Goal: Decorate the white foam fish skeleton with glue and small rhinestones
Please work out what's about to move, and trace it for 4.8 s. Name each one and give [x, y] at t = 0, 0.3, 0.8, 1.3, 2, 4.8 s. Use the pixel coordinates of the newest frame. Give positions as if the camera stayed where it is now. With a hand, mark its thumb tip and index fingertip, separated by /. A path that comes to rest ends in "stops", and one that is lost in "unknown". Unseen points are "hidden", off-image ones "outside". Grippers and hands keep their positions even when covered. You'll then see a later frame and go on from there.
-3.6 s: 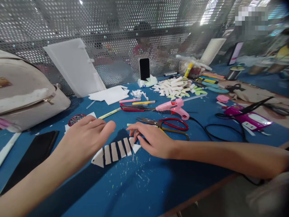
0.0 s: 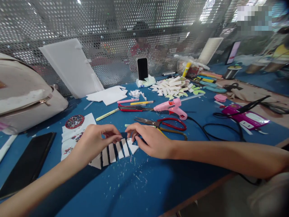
left hand: [122, 136]/[120, 140] [118, 132]/[117, 135] [123, 140]/[124, 143] [123, 131]/[120, 138] [122, 136]/[123, 138] unknown
right hand: [138, 138]/[127, 132] [138, 135]/[129, 129] [139, 132]/[134, 125] [138, 131]/[133, 124] [128, 134]/[126, 136] [116, 123]/[139, 135]

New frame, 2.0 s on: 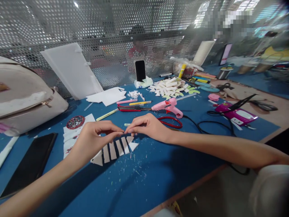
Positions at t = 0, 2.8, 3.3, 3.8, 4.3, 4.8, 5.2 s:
right hand: [128, 131]/[126, 134] [117, 120]/[138, 131] [101, 163]/[104, 162] [94, 168]/[86, 164] [101, 148]/[110, 146] [108, 131]/[107, 134] [98, 132]/[103, 132]

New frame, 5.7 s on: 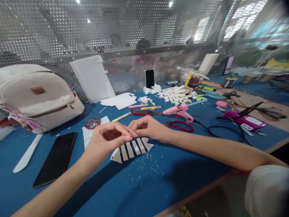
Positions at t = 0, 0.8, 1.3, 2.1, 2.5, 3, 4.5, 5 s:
left hand: [133, 136]/[129, 138] [135, 137]/[132, 132] [137, 139]/[135, 132] [141, 140]/[138, 141] [131, 129]/[129, 129] [131, 128]/[128, 129] [131, 129]/[130, 132] [132, 134]/[125, 136]
right hand: [131, 136]/[132, 137] [132, 133]/[130, 133] [131, 134]/[132, 133] [131, 134]/[132, 134] [133, 127]/[134, 127] [129, 135]/[133, 134] [136, 119]/[124, 122] [131, 128]/[121, 123]

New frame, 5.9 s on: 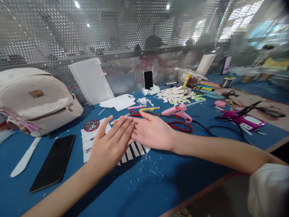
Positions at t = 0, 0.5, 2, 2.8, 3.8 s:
left hand: [130, 136]/[136, 125] [148, 161]/[146, 130] [118, 129]/[120, 128] [121, 129]/[119, 135] [126, 136]/[123, 141]
right hand: [137, 113]/[121, 116] [139, 112]/[120, 118] [138, 115]/[119, 122] [134, 117]/[115, 127] [133, 120]/[116, 130]

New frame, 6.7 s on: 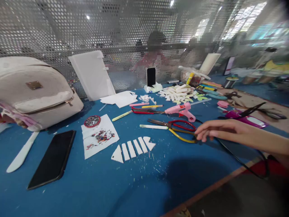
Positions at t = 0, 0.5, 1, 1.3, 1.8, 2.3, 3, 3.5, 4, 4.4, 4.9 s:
pink hot glue gun: [181, 110] [181, 110] [182, 106] [186, 107] [155, 111] [154, 112] [154, 114] [154, 113] [155, 113] [157, 112] [158, 111]
right hand: [207, 136]/[196, 135] [186, 118]/[184, 111] [182, 113]/[182, 114] [185, 117]/[191, 124] [159, 123]/[166, 130] [160, 121]/[157, 127] [160, 123]/[155, 129] [161, 124]/[157, 130] [160, 123]/[157, 129] [161, 121]/[161, 129] [161, 122]/[162, 128]

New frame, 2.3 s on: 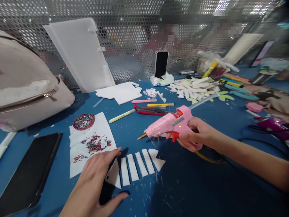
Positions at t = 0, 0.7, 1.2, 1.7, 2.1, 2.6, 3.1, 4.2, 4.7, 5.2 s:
pink hot glue gun: [173, 124] [171, 125] [172, 126] [173, 125] [175, 125] [177, 124] [182, 115] [186, 108] [186, 118] [147, 151]
left hand: [122, 182]/[120, 151] [117, 180]/[118, 151] [121, 176]/[122, 146] [127, 177]/[125, 146] [128, 173]/[130, 143] [138, 170]/[139, 141] [137, 173]/[139, 142] [147, 169]/[148, 141] [117, 211]/[126, 205] outside/[123, 185]
right hand: [178, 136]/[170, 141] [176, 137]/[166, 140] [178, 139]/[168, 143] [177, 137]/[169, 141] [180, 137]/[175, 144] [179, 138]/[177, 143] [182, 126]/[188, 137] [185, 113]/[187, 125] [189, 123]/[177, 138] [151, 164]/[166, 173]

